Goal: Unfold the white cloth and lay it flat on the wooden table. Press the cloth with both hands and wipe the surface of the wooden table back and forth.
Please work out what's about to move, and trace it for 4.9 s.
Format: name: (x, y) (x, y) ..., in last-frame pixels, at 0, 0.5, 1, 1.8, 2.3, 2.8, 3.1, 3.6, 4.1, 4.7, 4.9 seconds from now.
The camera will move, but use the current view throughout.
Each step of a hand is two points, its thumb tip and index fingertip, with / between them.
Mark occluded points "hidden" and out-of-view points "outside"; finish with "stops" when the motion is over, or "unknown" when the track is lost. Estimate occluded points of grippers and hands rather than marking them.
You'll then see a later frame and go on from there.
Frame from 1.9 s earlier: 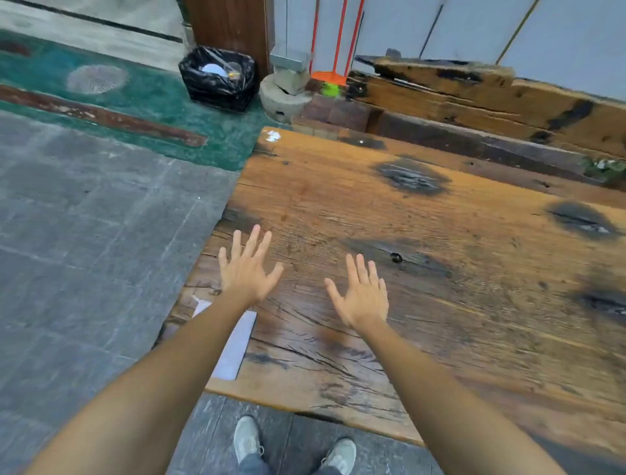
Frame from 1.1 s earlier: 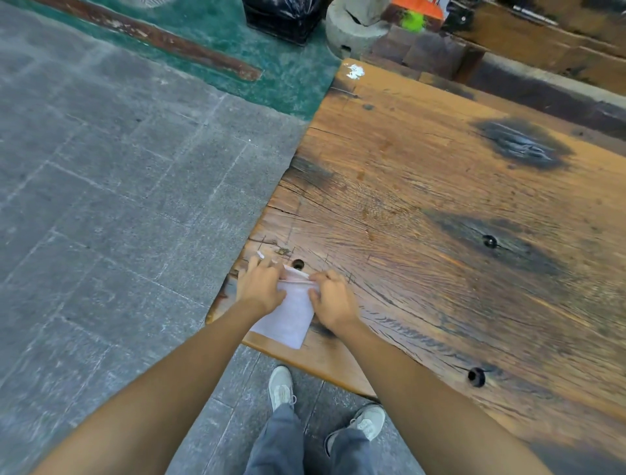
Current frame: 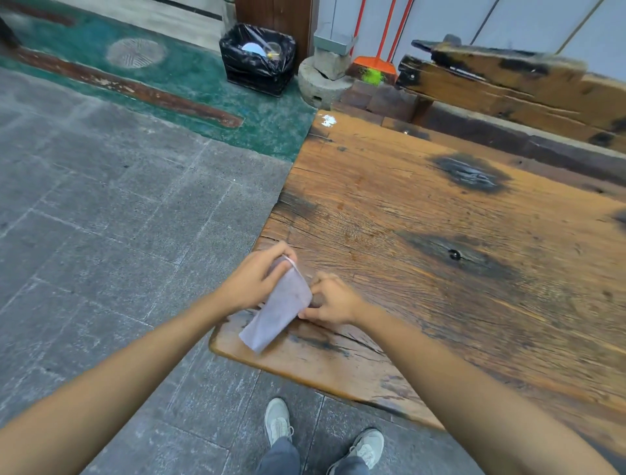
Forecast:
white cloth: (277, 306) (311, 280) (342, 334) (313, 318) (308, 313) (312, 307) (328, 267) (350, 185) (361, 139) (360, 145) (363, 160)
left hand: (288, 262)/(293, 266) (286, 207)/(293, 210) (273, 255)/(279, 262) (281, 249)/(277, 257) (287, 289)/(290, 272) (306, 306)/(306, 283) (325, 267)/(320, 247) (347, 186)/(342, 169) (357, 133)/(356, 122) (357, 131)/(356, 122) (358, 152)/(354, 140)
right hand: (299, 316)/(307, 310) (364, 292)/(373, 306) (421, 329)/(415, 340) (385, 288)/(379, 291) (340, 313)/(350, 297) (318, 311)/(343, 296) (332, 272)/(357, 257) (355, 188)/(373, 175) (368, 133)/(373, 122) (364, 129)/(368, 121) (365, 152)/(369, 140)

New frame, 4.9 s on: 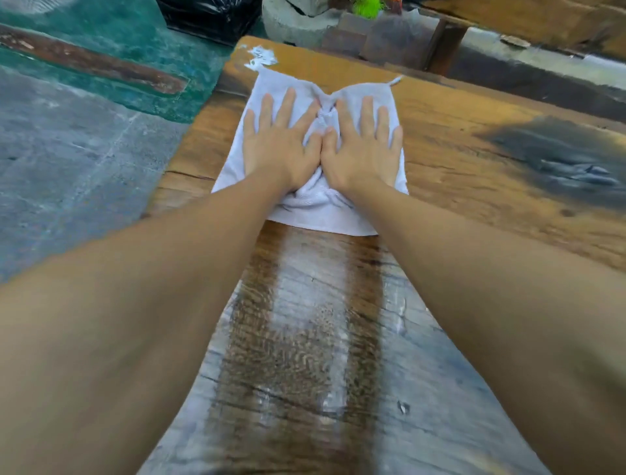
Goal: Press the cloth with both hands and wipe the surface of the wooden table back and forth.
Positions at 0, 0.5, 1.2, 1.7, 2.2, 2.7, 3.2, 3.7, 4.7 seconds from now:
white cloth: (318, 157) (325, 386) outside outside (472, 356) (491, 196) (490, 166) (516, 258) outside
left hand: (318, 131)/(311, 103) (334, 377)/(321, 306) outside outside (472, 313)/(463, 266) (515, 134)/(485, 103) (507, 119)/(493, 89) (529, 247)/(518, 204) outside
right hand: (334, 130)/(345, 101) (353, 380)/(375, 327) outside outside (492, 309)/(547, 294) (524, 138)/(555, 120) (528, 110)/(561, 77) (553, 241)/(590, 203) outside

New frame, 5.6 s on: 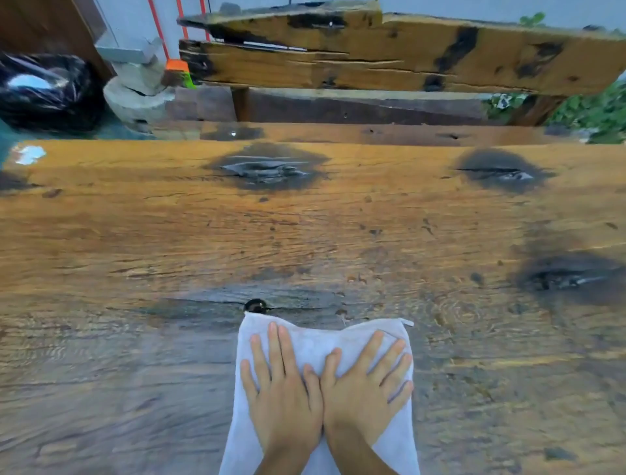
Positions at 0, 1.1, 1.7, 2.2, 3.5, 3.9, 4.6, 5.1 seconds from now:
white cloth: (321, 404) (317, 180) (332, 197) (374, 309) (455, 398) (425, 286) (391, 188) (395, 184)
left hand: (307, 371)/(283, 335) (313, 134)/(293, 118) (328, 181)/(313, 161) (370, 297)/(351, 268) (449, 370)/(408, 341) (411, 247)/(385, 222) (386, 143)/(369, 137) (396, 152)/(383, 138)
right hand: (337, 355)/(376, 339) (332, 137)/(344, 137) (343, 176)/(359, 160) (387, 288)/(400, 262) (455, 370)/(481, 347) (426, 242)/(458, 228) (404, 142)/(411, 143) (405, 151)/(414, 139)

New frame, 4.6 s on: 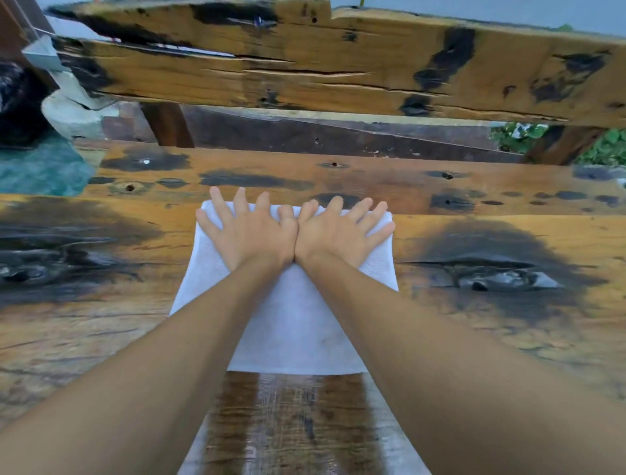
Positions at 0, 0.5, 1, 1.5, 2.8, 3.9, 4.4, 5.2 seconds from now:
white cloth: (293, 284) (295, 281) outside hidden outside (460, 387) (437, 293) (477, 333)
left hand: (280, 209)/(262, 192) (288, 230)/(273, 200) outside/(313, 408) unknown
right hand: (318, 206)/(340, 204) (311, 226)/(336, 202) (359, 459)/(385, 391) outside outside (486, 293)/(537, 273) (463, 214)/(475, 195) (488, 287)/(547, 258)

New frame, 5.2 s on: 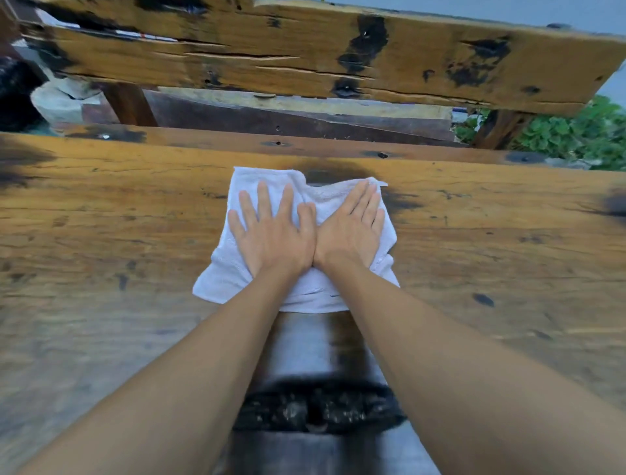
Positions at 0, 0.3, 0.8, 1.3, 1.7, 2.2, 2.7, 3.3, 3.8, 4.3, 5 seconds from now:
white cloth: (305, 245) (322, 335) outside outside outside (447, 363) (409, 233) (418, 227) (488, 400) outside outside
left hand: (303, 207)/(285, 185) (326, 313)/(300, 273) outside unknown
right hand: (313, 206)/(368, 185) (332, 305)/(386, 269) outside outside outside (447, 287)/(511, 269) (423, 173)/(466, 164) (431, 193)/(460, 173) (501, 356)/(532, 313) outside outside

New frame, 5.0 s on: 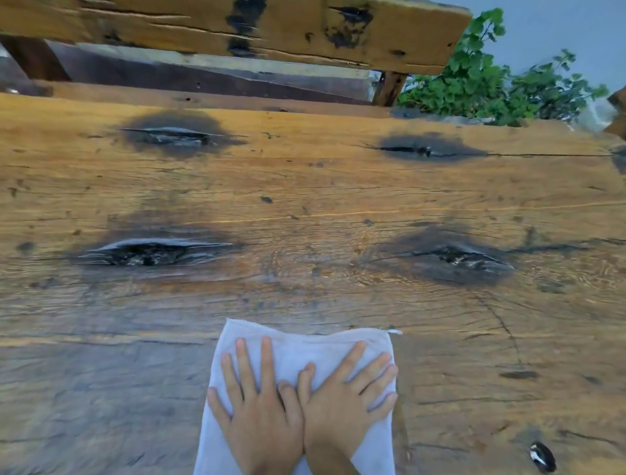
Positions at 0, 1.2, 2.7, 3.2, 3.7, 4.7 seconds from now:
white cloth: (299, 413) (295, 159) outside (393, 433) (377, 287) (367, 162)
left hand: (294, 372)/(267, 344) (284, 116)/(267, 105) (394, 456)/(369, 414) (391, 400)/(349, 368) (370, 261)/(347, 235) (368, 116)/(347, 117)
right hand: (308, 368)/(353, 353) (302, 113)/(324, 111) (412, 445)/(428, 403) (396, 399)/(430, 370) (389, 255)/(418, 246) (380, 118)/(391, 116)

